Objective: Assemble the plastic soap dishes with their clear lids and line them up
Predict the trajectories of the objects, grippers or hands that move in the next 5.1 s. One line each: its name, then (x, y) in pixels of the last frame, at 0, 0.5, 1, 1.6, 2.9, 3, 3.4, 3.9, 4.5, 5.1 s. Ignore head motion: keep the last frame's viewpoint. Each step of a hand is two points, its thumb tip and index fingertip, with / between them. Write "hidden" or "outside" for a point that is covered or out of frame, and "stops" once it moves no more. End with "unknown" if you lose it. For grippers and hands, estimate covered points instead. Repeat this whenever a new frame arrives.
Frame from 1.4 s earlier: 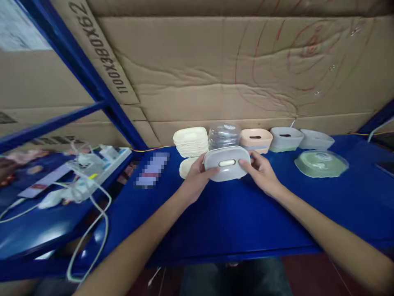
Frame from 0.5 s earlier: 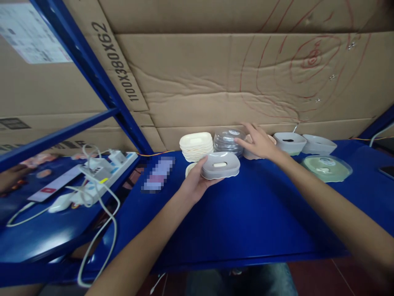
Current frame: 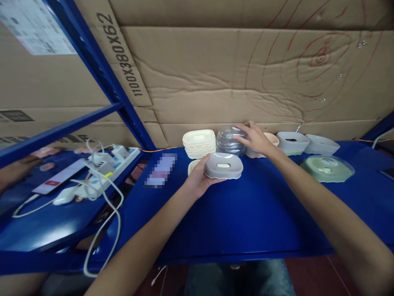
gray soap dish with cream insert: (223, 166) (230, 170) (233, 171) (232, 171) (231, 168) (232, 168) (233, 167) (237, 169) stops
clear plastic lid: (232, 134) (237, 164) (235, 166) (233, 166) (233, 164) (234, 165) (235, 166) (240, 170) stops
left hand: (212, 154)/(218, 155) (219, 153)/(228, 156) (221, 154)/(231, 157) (229, 165)/(229, 158) (232, 167)/(225, 157) (233, 168)/(225, 157) (239, 173)/(227, 157) (225, 157)/(234, 161) (226, 155)/(234, 161) (229, 158)/(237, 168)
right hand: (233, 137)/(233, 126) (244, 175)/(242, 151) (239, 180)/(238, 155) (235, 181)/(236, 155) (245, 164)/(241, 153) (244, 166)/(242, 152) (242, 170)/(245, 149) (234, 189)/(245, 148) (237, 184)/(245, 151) (239, 184)/(244, 152)

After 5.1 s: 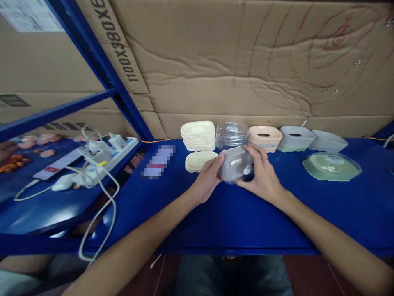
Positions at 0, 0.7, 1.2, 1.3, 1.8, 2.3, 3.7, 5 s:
gray soap dish with cream insert: (235, 164) (233, 164) (241, 164) (243, 163) (244, 171) (247, 170) (307, 168) (302, 168)
clear plastic lid: (237, 166) (236, 166) (241, 162) (244, 162) (245, 169) (248, 168) (311, 164) (303, 165)
green soap dish with clear lid: (332, 166) (332, 166) (332, 166) (332, 166) (332, 166) (332, 166) (344, 165) hidden
left hand: (226, 151)/(234, 162) (243, 175)/(235, 158) (235, 163)/(230, 155) (236, 164)/(228, 155) (236, 163)/(234, 161) (236, 171)/(234, 160) (236, 179)/(237, 168) (236, 181)/(237, 169)
right hand: (236, 179)/(243, 146) (233, 181)/(242, 144) (247, 157)/(245, 154) (248, 156)/(247, 153) (293, 133)/(296, 144) (237, 182)/(238, 162) (308, 167)/(318, 156) unknown

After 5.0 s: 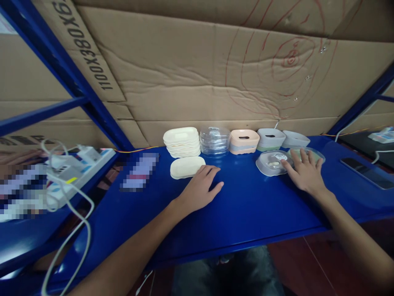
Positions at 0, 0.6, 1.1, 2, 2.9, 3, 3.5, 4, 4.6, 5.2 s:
cream soap dish insert: (187, 168) (193, 167) (196, 166) (196, 167) (201, 161) (204, 163) (204, 167) (203, 170) (212, 166) (209, 169)
pink soap dish shell: (244, 138) (244, 138) (241, 139) (225, 173) (236, 166) (235, 159) (216, 158) (214, 163) (212, 165) (209, 170)
left hand: (222, 182)/(222, 171) (198, 168)/(196, 166) (196, 175)/(198, 174) (196, 176)/(196, 164) (205, 173)/(198, 149) (211, 177)/(204, 149) (220, 179)/(200, 142) (204, 151)/(214, 153) (209, 168)/(209, 159) (206, 164)/(209, 162)

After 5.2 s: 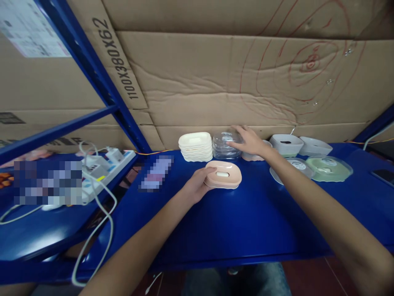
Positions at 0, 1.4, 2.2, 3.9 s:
clear plastic lid: (228, 138) (230, 169) stops
left hand: (219, 169)/(222, 166) (214, 158)/(227, 161) (215, 161)/(225, 161) unknown
right hand: (227, 143)/(230, 128) (229, 186)/(228, 158) (229, 188)/(226, 159) (228, 191)/(227, 158)

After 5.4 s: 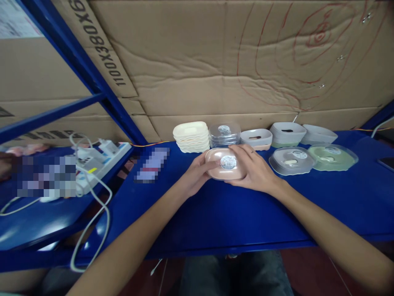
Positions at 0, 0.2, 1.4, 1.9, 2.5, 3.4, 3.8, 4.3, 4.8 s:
cream soap dish insert: (226, 166) (228, 165) (240, 171) (253, 167) (263, 163) stops
pink soap dish shell: (225, 165) (228, 163) (247, 172) (263, 167) (272, 163) (256, 164) stops
clear plastic lid: (227, 162) (229, 160) (247, 166) (263, 162) (272, 158) (257, 160) stops
cream soap dish insert: (190, 129) (190, 129) (190, 129) (190, 129) (190, 129) (192, 128) (191, 128) (186, 120) (209, 134)
gray soap dish shell: (256, 137) (256, 137) (256, 137) (256, 137) (256, 137) (256, 138) (256, 138) (260, 122) (224, 150)
left hand: (223, 161)/(223, 152) (222, 159)/(222, 152) (229, 166)/(228, 164) (248, 178)/(247, 156) (260, 173)/(259, 152) (193, 141)/(189, 131) (186, 140)/(187, 135) (177, 130)/(177, 128) (206, 139)/(206, 137)
right hand: (227, 180)/(226, 146) (230, 178)/(228, 144) (301, 117)/(285, 124) (311, 115)/(288, 123) (298, 119)/(279, 130) (270, 141)/(263, 137) (268, 142)/(262, 140) (272, 132)/(267, 129) (242, 155)/(233, 151)

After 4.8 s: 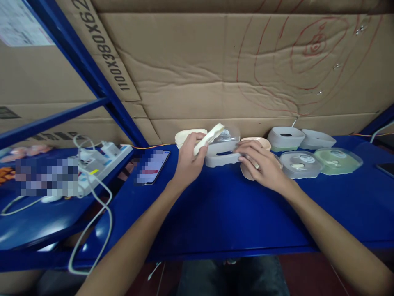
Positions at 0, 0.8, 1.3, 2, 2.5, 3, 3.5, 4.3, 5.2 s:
cream soap dish insert: (209, 138) (205, 137) (224, 153) (222, 160) (225, 158) (223, 158) (222, 157) (213, 143) (203, 145)
gray soap dish shell: (223, 154) (232, 147) (239, 137) (227, 151) (227, 151) (228, 150) (223, 158) (213, 143) (203, 145)
clear plastic lid: (225, 134) (225, 134) (225, 134) (225, 134) (225, 134) (225, 134) (225, 134) hidden (230, 122)
left hand: (206, 143)/(206, 141) (203, 140)/(202, 139) (221, 161)/(217, 131) (225, 160)/(218, 138) (226, 159)/(215, 146) (205, 138)/(218, 140) (216, 153)/(216, 143) (206, 144)/(204, 135) (192, 138)/(199, 135)
right hand: (241, 159)/(232, 155) (255, 146)/(248, 144) (264, 141)/(258, 138) (248, 152)/(242, 149) (237, 162)/(237, 147) (245, 160)/(238, 152) (233, 166)/(233, 150) (246, 149)/(247, 136) (228, 131)/(232, 114)

